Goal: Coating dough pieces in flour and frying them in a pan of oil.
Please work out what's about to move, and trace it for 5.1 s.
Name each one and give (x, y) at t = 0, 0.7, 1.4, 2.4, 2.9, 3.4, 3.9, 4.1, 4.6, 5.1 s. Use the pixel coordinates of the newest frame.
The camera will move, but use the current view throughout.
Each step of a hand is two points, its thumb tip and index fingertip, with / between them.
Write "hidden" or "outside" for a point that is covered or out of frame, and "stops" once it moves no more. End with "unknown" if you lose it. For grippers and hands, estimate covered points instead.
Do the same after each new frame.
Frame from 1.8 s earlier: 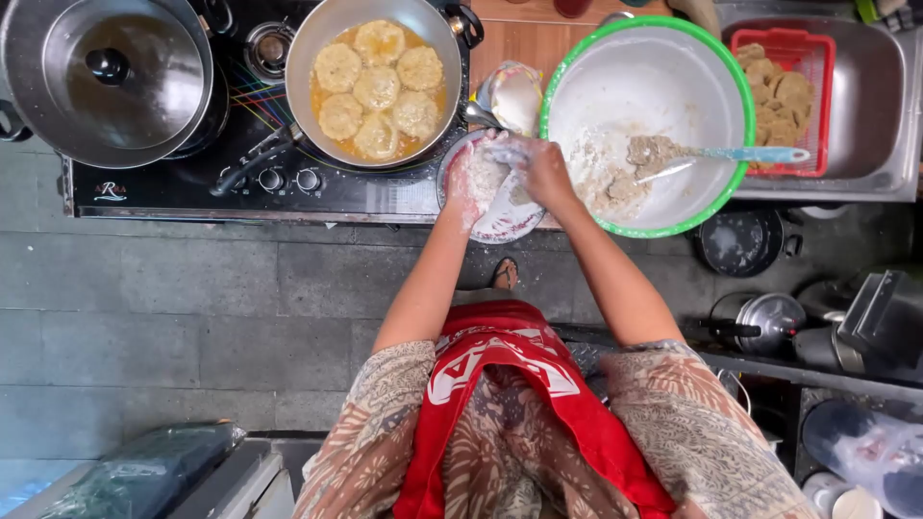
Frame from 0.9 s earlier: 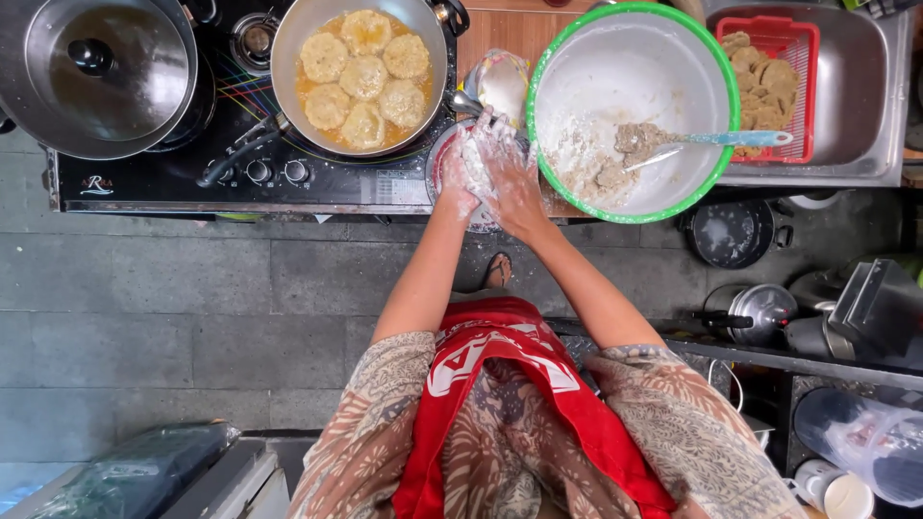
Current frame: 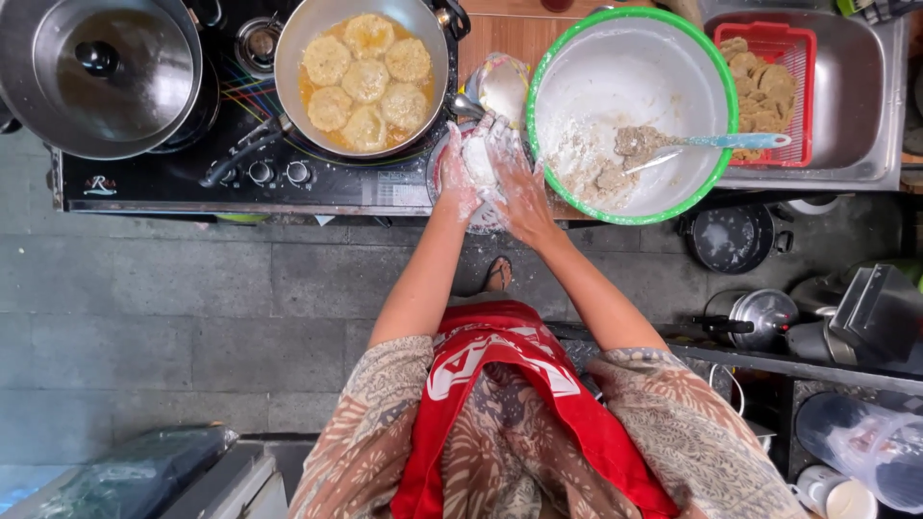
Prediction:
flour-coated dough patty: (479, 160) (481, 165) (490, 161) (473, 168) (497, 164) (409, 119) (408, 133) (406, 143) stops
left hand: (450, 119)/(494, 108) (461, 120)/(491, 116) (448, 128)/(491, 113) (461, 130)/(483, 138) (478, 113)/(465, 120) (323, 130)/(335, 112) (311, 141)/(326, 126) (323, 137)/(337, 121) (383, 149)/(396, 134) (368, 168)/(378, 150)
right hand: (482, 198)/(486, 155) (479, 177)/(479, 151) (532, 119)/(503, 127) (469, 194)/(476, 148) (498, 151)/(497, 152) (409, 129)/(406, 95) (426, 126)/(413, 124) (407, 102)/(408, 123) (501, 157)/(498, 139) (508, 156)/(505, 141)

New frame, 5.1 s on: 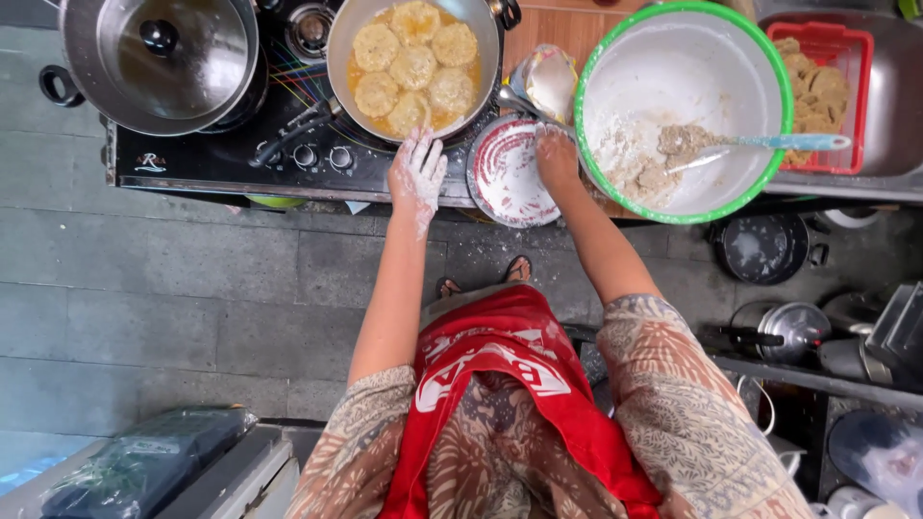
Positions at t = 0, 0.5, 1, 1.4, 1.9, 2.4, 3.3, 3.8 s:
metal spoon: (515, 99) (515, 99) (514, 85) (520, 83) (530, 66) (478, 26) (448, 14) outside
round fried patty: (454, 45) (454, 45) (454, 45) (454, 45) (454, 45) (454, 45) (443, 37) (435, 26)
left hand: (405, 145)/(416, 127) (387, 151)/(394, 134) (388, 137)/(392, 119) (389, 134)/(393, 116) (379, 128)/(382, 111) (368, 127)/(372, 111) (340, 110)/(346, 95) (320, 85)/(328, 72)
right hand: (542, 142)/(540, 127) (539, 130)/(541, 116) (539, 125)/(540, 115) (544, 126)/(540, 108) (534, 136)/(539, 116) (515, 77)/(491, 48) (491, 46)/(487, 41) (484, 38)/(486, 32)

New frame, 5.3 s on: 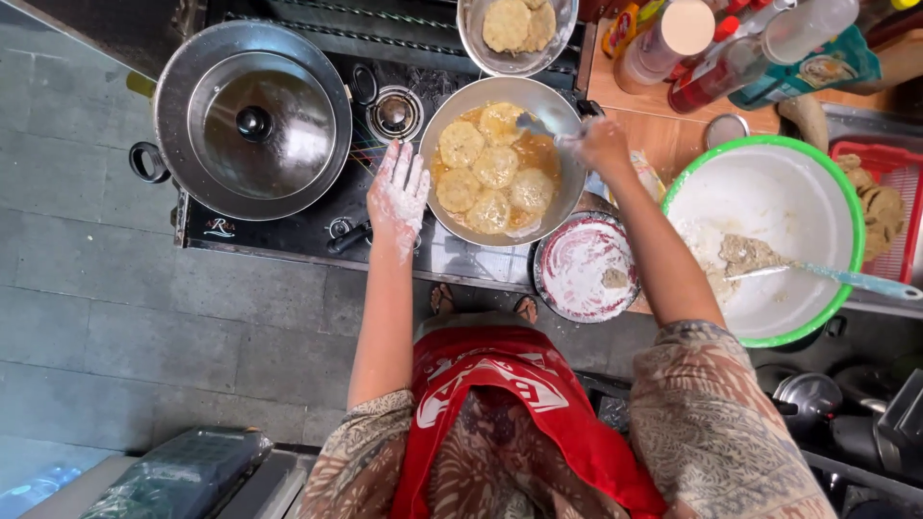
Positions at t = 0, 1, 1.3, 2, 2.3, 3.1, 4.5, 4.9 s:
metal spoon: (545, 130) (538, 121) (545, 107) outside outside (491, 135) (519, 6) (524, 60)
round fried patty: (500, 123) (502, 105) (502, 95) outside outside hidden hidden hidden
round fried patty: (511, 121) (507, 109) (507, 96) outside outside hidden hidden hidden
round fried patty: (460, 144) (460, 144) (460, 144) (460, 144) (460, 144) (456, 136) (495, 3) (492, 17)
right hand: (570, 144)/(575, 141) (558, 146)/(562, 137) (563, 131)/(571, 120) outside (566, 18)/(578, 4) (527, 143)/(529, 142) (534, 25)/(553, 18) (542, 77)/(564, 71)

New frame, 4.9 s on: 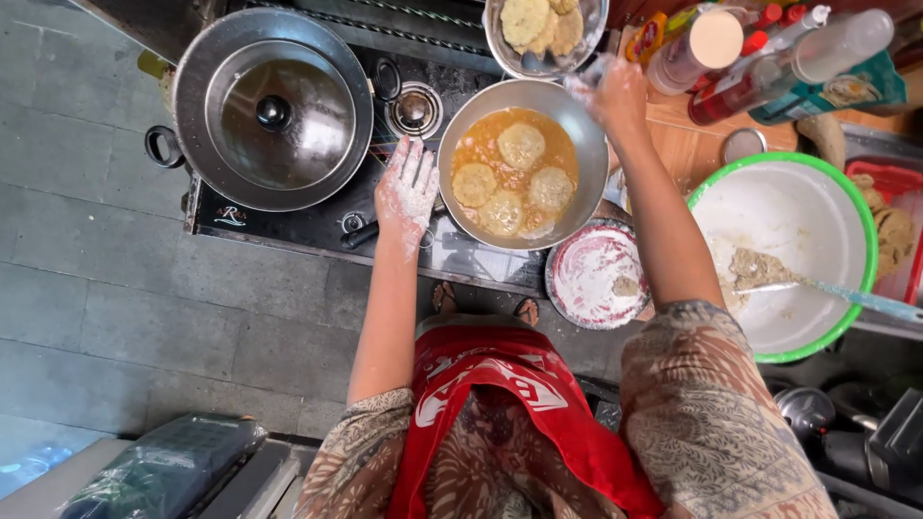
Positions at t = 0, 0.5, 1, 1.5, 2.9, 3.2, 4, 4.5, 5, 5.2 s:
metal spoon: (551, 69) (539, 155) (524, 144) (514, 161) (518, 168) (538, 159) (565, 121) (594, 33) (594, 78) (568, 179)
round fried patty: (521, 144) (515, 139) (488, 139) (479, 156) (537, 149) stops
round fried patty: (475, 185) (475, 185) (475, 185) (475, 185) (500, 153) (512, 135) (533, 104) (570, 23) (576, 36) (576, 36)
left hand: (397, 163)/(405, 139) (416, 161)/(424, 139) (405, 164)/(413, 143) (406, 159)/(414, 139) (413, 160)/(422, 139) (414, 161)/(423, 140) (414, 152)/(422, 133) (396, 160)/(405, 138) (396, 155)/(405, 133) (403, 152)/(411, 132)
right hand: (568, 88)/(590, 83) (564, 168)/(575, 166) (553, 168)/(558, 160) (530, 188)/(537, 176) (536, 196)/(539, 181) (553, 184)/(564, 171) (582, 143)/(591, 140) (608, 48)/(621, 55) (601, 86)/(618, 79) (573, 169)/(575, 161)

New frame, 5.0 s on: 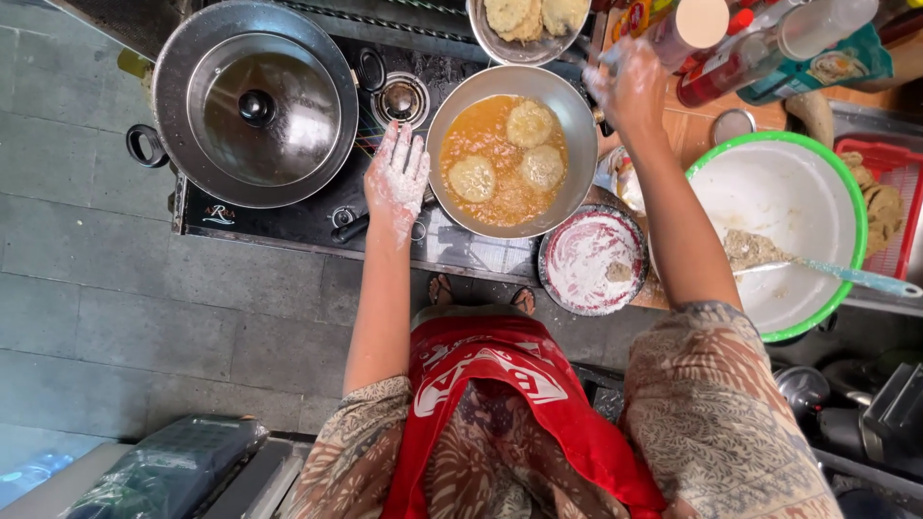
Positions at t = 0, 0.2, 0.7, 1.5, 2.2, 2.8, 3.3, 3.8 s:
metal spoon: (584, 61) (561, 165) (498, 187) (550, 168) (567, 165) (556, 186) (545, 183) (526, 194)
left hand: (385, 146)/(394, 123) (392, 143)/(400, 121) (397, 147)/(405, 126) (403, 147)/(410, 126) (419, 140)/(428, 122) stops
right hand: (591, 68)/(609, 61) (565, 155)/(567, 146) (525, 204)/(526, 195) (552, 166)/(565, 150) (574, 189)/(586, 184) (582, 196)/(590, 187) (589, 183)/(593, 175) (549, 201)/(552, 203)

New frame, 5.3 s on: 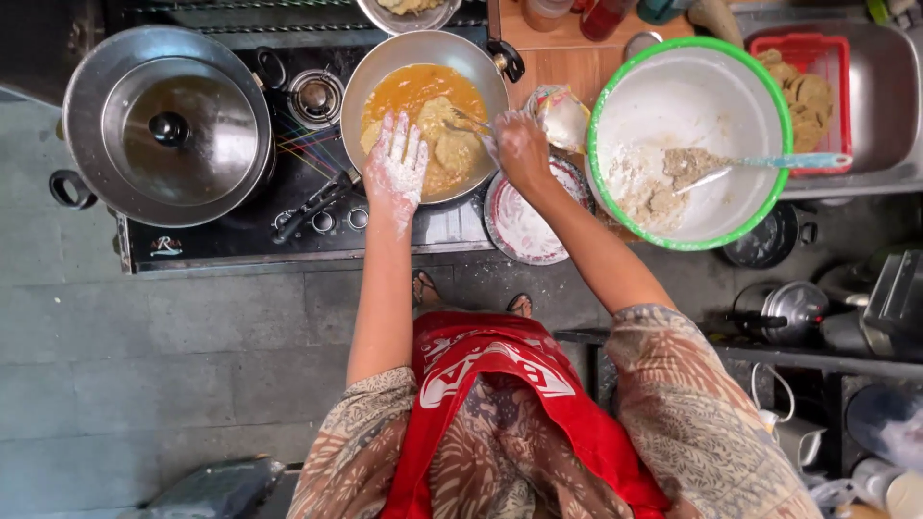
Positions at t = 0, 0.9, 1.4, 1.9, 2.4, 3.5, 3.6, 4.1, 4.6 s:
metal spoon: (470, 124) (449, 99) (450, 141) (483, 132) (494, 129) (554, 161) stops
round fried patty: (437, 118) (411, 111) (412, 101) stops
round fried patty: (459, 150) (451, 159) (451, 159) (464, 125) (466, 115) (463, 103) stops
left hand: (385, 134)/(389, 115) (360, 165)/(363, 141) (358, 147)/(361, 128) (368, 144)/(373, 123) (413, 153)/(417, 134) (458, 205)/(461, 185) (459, 204)/(462, 184) (520, 184)/(530, 170) (589, 212)/(553, 206)
right hand: (488, 146)/(497, 131) (477, 101)/(485, 96) (475, 145)/(480, 134) (498, 142)/(510, 127) (520, 154)/(531, 136) (541, 167)/(539, 145) (540, 170)/(539, 148) (592, 195)/(597, 169) (670, 192)/(678, 181)

